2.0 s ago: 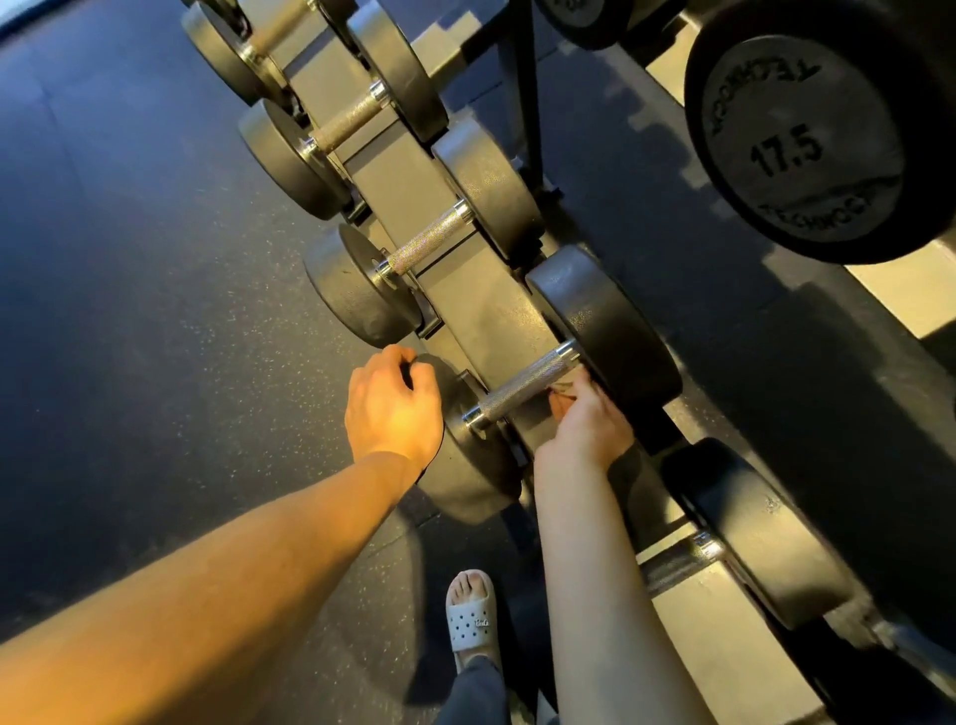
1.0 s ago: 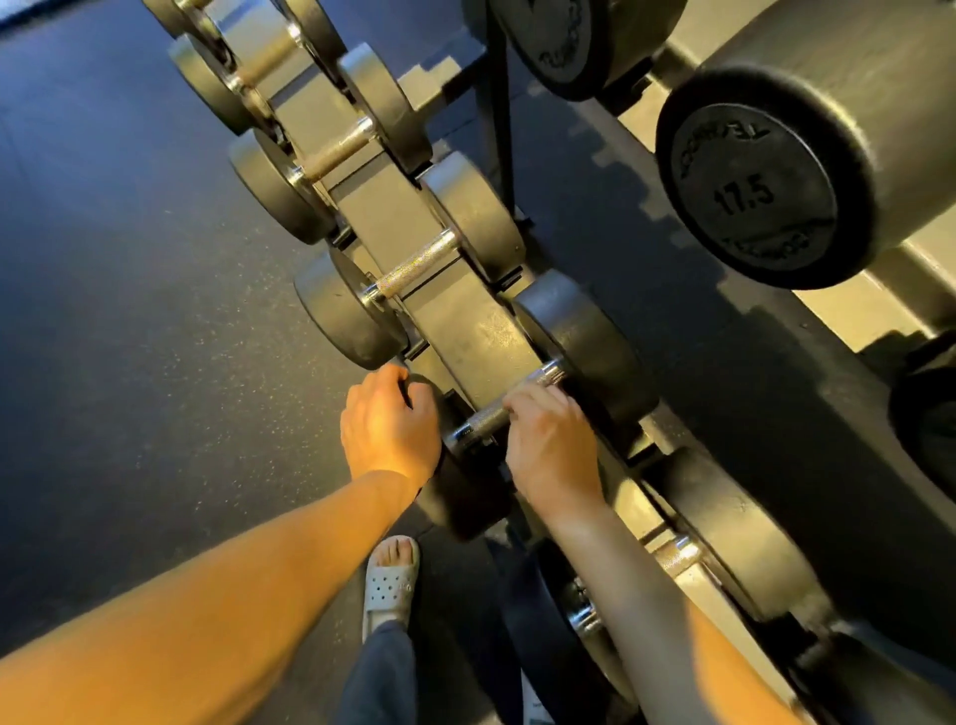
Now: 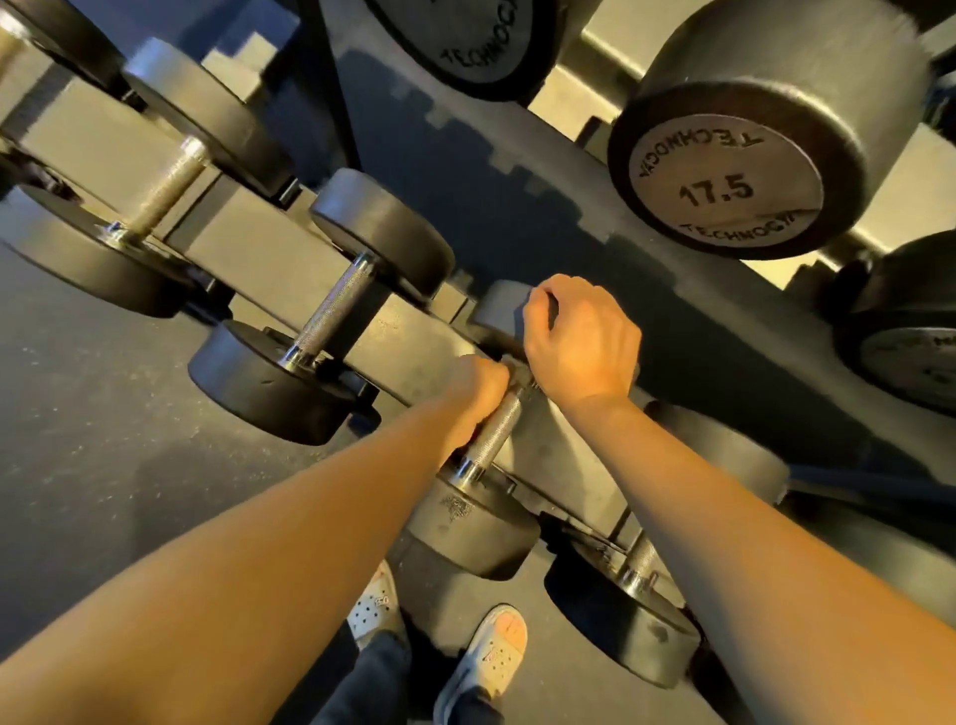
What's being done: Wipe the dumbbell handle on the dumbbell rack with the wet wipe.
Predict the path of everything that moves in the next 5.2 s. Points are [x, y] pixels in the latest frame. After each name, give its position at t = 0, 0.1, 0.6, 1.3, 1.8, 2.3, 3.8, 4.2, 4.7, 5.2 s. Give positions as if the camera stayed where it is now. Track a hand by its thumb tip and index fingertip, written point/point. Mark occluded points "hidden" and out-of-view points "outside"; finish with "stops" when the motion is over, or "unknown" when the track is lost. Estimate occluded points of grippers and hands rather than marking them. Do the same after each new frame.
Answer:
crumpled white wet wipe: [515, 376] [512, 371] [503, 404] [367, 332] [359, 267] [322, 313] hidden [344, 279] [331, 303] [317, 330]
left hand: [507, 369]/[518, 379] [513, 375]/[528, 388] [482, 401]/[477, 420] [362, 318]/[352, 337] [360, 260]/[345, 270] [315, 304]/[315, 291] [296, 331]/[304, 329] [325, 245]/[327, 255] [317, 333]/[301, 319] [255, 311]/[279, 304]
right hand: [545, 287]/[545, 309] [546, 291]/[544, 310] [546, 290]/[548, 306] [400, 198]/[399, 190] [346, 175]/[360, 179] [350, 179]/[358, 183] [352, 184]/[360, 177] [352, 183]/[359, 180] [352, 181]/[359, 177] [324, 342]/[322, 352]

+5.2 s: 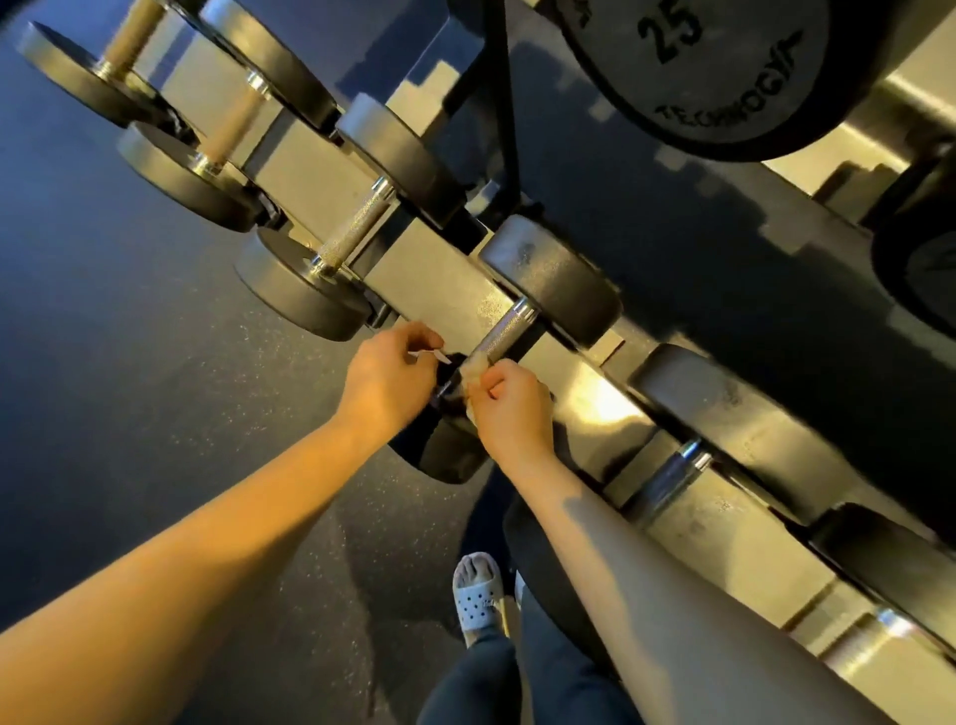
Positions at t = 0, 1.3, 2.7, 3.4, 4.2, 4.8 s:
crumpled white wet wipe: [472, 374] [522, 336] [510, 331] [479, 387] [411, 281] [360, 275]
left hand: [420, 352]/[441, 346] [437, 360]/[446, 370] [426, 361]/[430, 356] [416, 363]/[413, 344] [351, 341]/[352, 294] [260, 218]/[280, 233]
right hand: [477, 386]/[475, 397] [540, 338]/[531, 334] [527, 328]/[511, 351] [471, 383]/[486, 414] [408, 273]/[410, 272] [310, 251]/[323, 254]

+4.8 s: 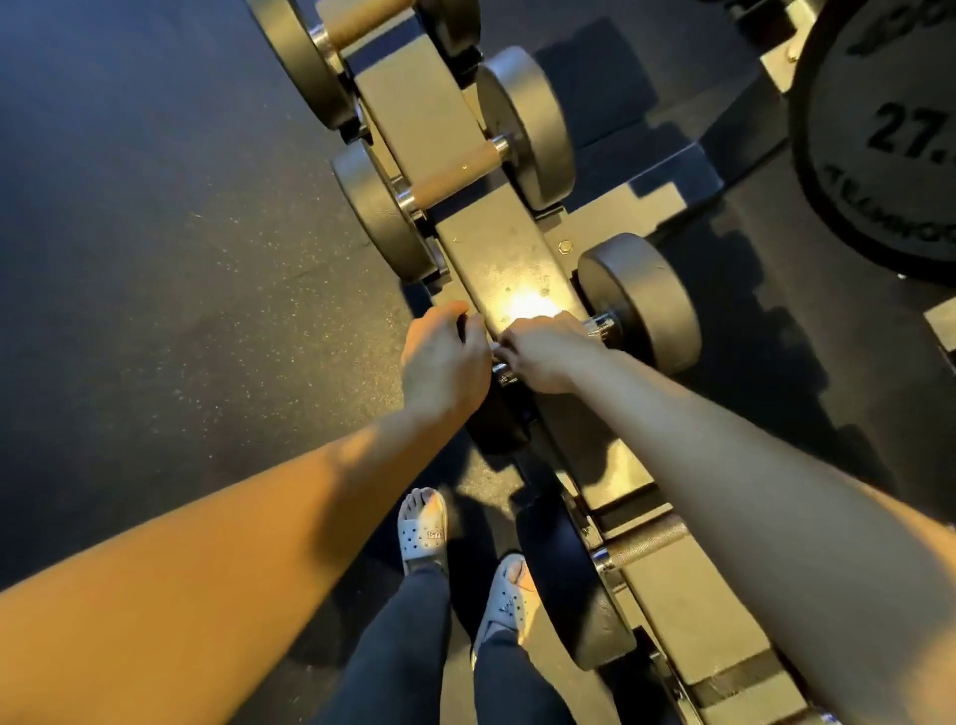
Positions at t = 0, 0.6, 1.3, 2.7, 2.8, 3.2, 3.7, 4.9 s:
crumpled white wet wipe: [566, 421] [504, 378] [496, 365] [526, 374] [560, 340] [563, 360] [566, 381] [542, 396]
left hand: [474, 313]/[478, 325] [471, 320]/[487, 338] [466, 314]/[474, 306] [460, 311]/[465, 300] stops
right hand: [497, 350]/[506, 356] [536, 393]/[511, 372] [499, 348]/[516, 370] [518, 373]/[516, 379] [552, 339]/[550, 342] [503, 360]/[496, 350] [596, 393]/[581, 383] [557, 383]/[546, 385]

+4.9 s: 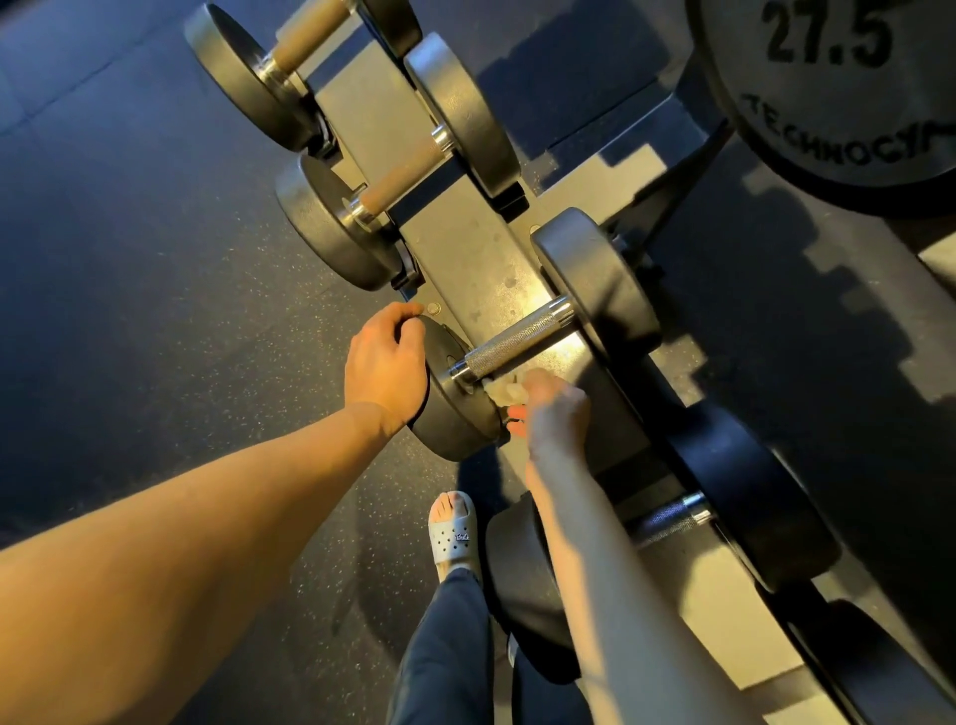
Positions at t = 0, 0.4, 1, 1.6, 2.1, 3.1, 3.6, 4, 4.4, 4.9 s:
crumpled white wet wipe: [511, 393] [517, 379] [526, 355] [539, 319] [540, 324] [538, 328] [548, 319] [490, 346] [430, 283] [387, 288]
left hand: [408, 316]/[421, 304] [407, 316]/[419, 304] [410, 319]/[421, 305] [526, 291]/[531, 282] [547, 305]/[547, 326] [544, 316]/[530, 309] [540, 335]/[548, 290] [489, 359]/[478, 343] [431, 289]/[428, 286] [396, 312]/[408, 321]

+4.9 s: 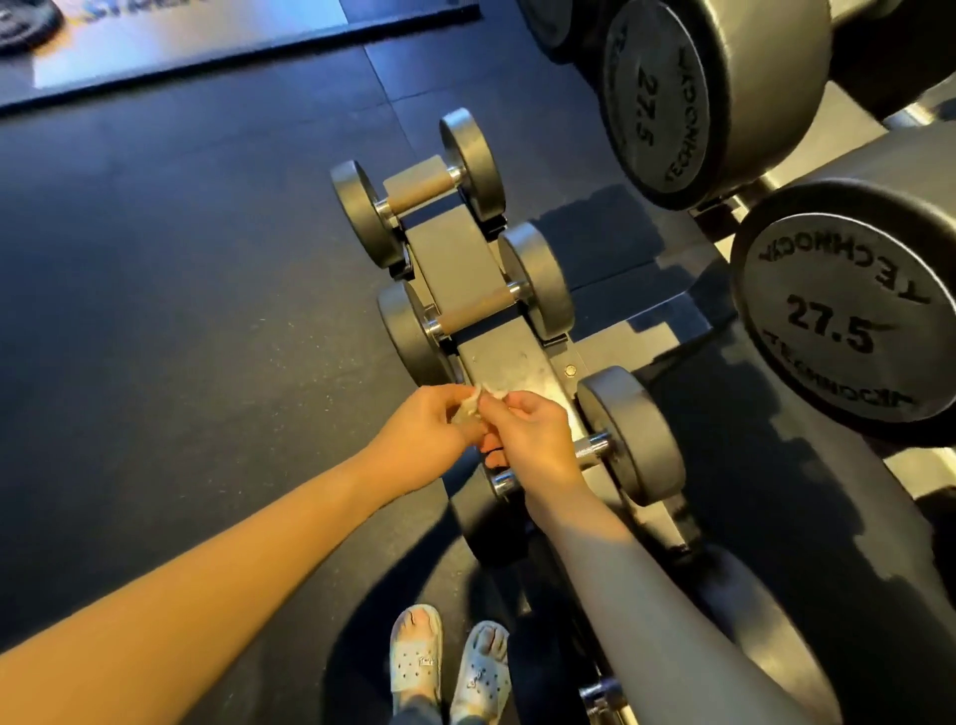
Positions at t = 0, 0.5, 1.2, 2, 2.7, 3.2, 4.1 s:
crumpled white wet wipe: [475, 404] [464, 361] [429, 314] [440, 335] [448, 349] [445, 340] [449, 321]
left hand: [480, 425]/[490, 434] [373, 300]/[387, 298] [374, 296]/[396, 307] [374, 285]/[379, 287] [372, 289]/[388, 294] [375, 288]/[382, 289] [376, 288]/[378, 287]
right hand: [480, 394]/[479, 409] [471, 348]/[460, 345] [437, 321]/[435, 317] [454, 335]/[451, 344] [464, 341]/[474, 350] [454, 328]/[452, 330] [453, 299]/[453, 286]

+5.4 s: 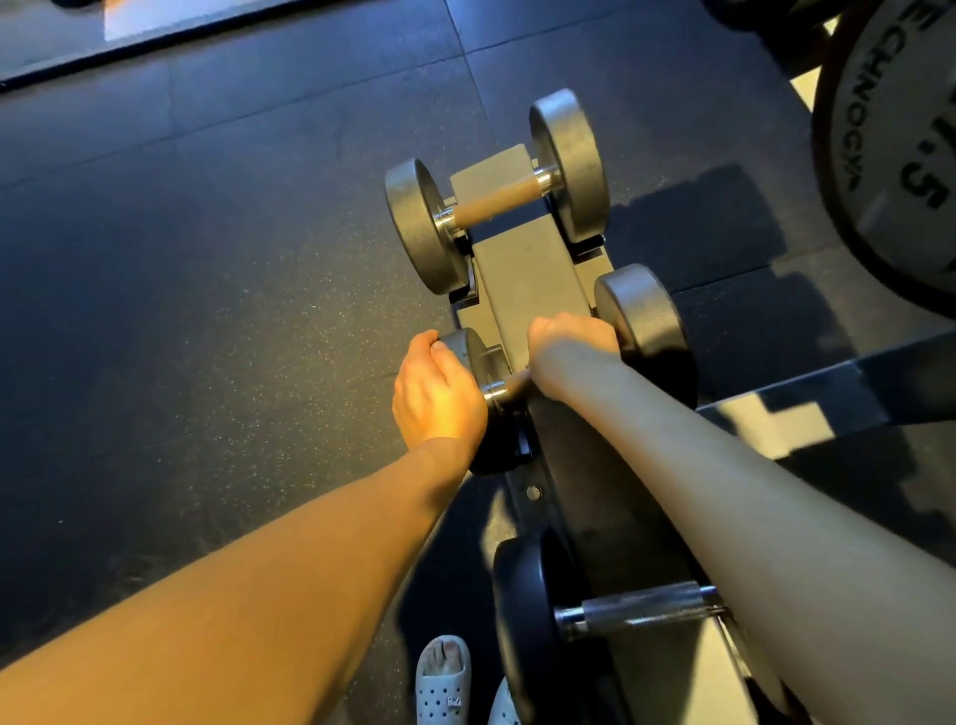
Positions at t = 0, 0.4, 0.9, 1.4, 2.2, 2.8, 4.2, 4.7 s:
crumpled white wet wipe: hidden [531, 382] [519, 426] [593, 370] [591, 353] hidden [588, 351] [602, 360]
left hand: [431, 343]/[434, 332] [430, 343]/[433, 332] [431, 343]/[434, 333] [443, 334]/[456, 336] [560, 376]/[601, 357] [591, 351]/[608, 344] [575, 353]/[595, 350] [603, 364]/[607, 337]
right hand: [533, 369]/[542, 355] [549, 408]/[535, 402] [545, 412]/[544, 407] [591, 376]/[593, 365] [594, 360]/[570, 346] [699, 270]/[670, 287] [693, 281]/[667, 297] [694, 282]/[669, 297]

